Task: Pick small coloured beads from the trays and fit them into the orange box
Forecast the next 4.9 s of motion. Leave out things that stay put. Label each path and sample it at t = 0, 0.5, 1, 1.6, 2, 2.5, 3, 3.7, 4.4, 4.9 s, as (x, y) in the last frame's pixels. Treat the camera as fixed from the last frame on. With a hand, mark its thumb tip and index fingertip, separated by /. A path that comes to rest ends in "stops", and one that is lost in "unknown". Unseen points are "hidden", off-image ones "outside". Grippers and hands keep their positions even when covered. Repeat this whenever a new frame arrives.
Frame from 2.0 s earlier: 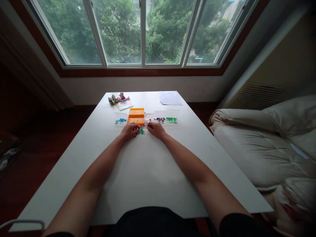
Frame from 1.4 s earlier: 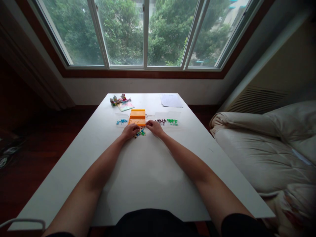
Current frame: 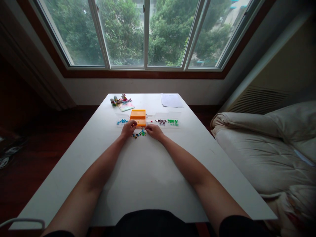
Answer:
small blue bead: hidden hidden hidden hidden hidden hidden hidden (132, 131) (129, 124) (122, 120)
left hand: (134, 126)/(137, 126) (134, 127)/(136, 126) (137, 130)/(138, 130) (136, 128)/(140, 127) (135, 125)/(138, 126) (132, 124)/(137, 121) (131, 128)/(132, 128) (133, 130)/(133, 129) (130, 123)/(130, 123) (123, 119)/(123, 119)

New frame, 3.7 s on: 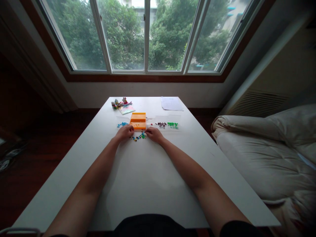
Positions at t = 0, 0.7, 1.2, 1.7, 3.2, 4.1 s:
small blue bead: (132, 134) (129, 127) (123, 123) hidden hidden hidden
small dark brown bead: hidden hidden hidden hidden (144, 133) (157, 123)
left hand: (133, 133)/(133, 132) (130, 126)/(130, 126) (123, 122)/(123, 122) (127, 130)/(128, 130) (142, 132)/(142, 132) (135, 131)/(136, 131)
right hand: (147, 133)/(145, 133) (147, 133)/(145, 133) (147, 133)/(145, 133) (147, 133)/(145, 133) (145, 134)/(144, 133) (158, 124)/(157, 123)

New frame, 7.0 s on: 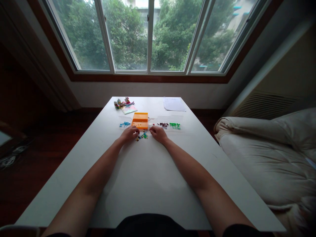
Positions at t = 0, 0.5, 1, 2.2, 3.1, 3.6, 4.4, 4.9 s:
small blue bead: (138, 134) (133, 127) (125, 123) hidden hidden hidden hidden hidden
small dark brown bead: hidden hidden hidden (145, 134) (161, 123) hidden hidden hidden
left hand: (137, 134)/(139, 134) (133, 128)/(134, 128) (124, 123)/(125, 122) (139, 133)/(141, 133) stops
right hand: (151, 131)/(150, 132) (151, 131)/(150, 132) (151, 131)/(150, 132) (147, 137)/(145, 136) (162, 122)/(162, 122) (159, 125)/(158, 124) (148, 135)/(147, 135) (148, 133)/(147, 134)

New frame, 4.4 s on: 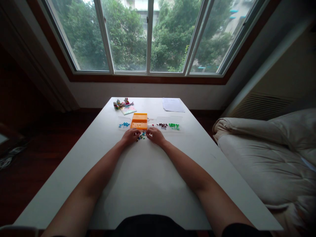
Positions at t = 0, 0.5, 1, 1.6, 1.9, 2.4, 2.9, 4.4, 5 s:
small green bead: hidden (146, 134) (171, 121) hidden hidden hidden hidden hidden hidden
left hand: (140, 134)/(141, 134) (139, 134)/(141, 134) (138, 129)/(140, 129) (127, 127)/(129, 126) (137, 128)/(139, 128) (138, 132)/(139, 132) (140, 134)/(142, 133) (141, 134)/(143, 133) (143, 136)/(147, 133)
right hand: (147, 135)/(146, 135) (148, 134)/(147, 134) (172, 120)/(173, 120) (151, 132)/(149, 132) (149, 134)/(145, 131) (150, 133)/(147, 131) (148, 134)/(147, 133) (145, 128)/(143, 122) (151, 129)/(149, 129)

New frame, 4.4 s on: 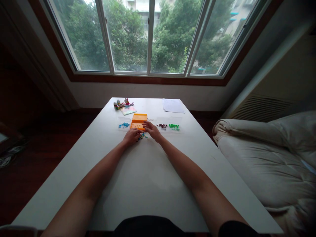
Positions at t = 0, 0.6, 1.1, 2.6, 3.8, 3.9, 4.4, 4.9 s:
left hand: (140, 134)/(143, 133) (143, 137)/(147, 134) (145, 139)/(148, 135) (145, 138)/(148, 137) (128, 127)/(130, 124) (127, 128)/(129, 125) (130, 128)/(132, 127) (132, 129)/(134, 128)
right hand: (145, 129)/(143, 123) (151, 130)/(149, 130) (151, 131)/(149, 130) stops

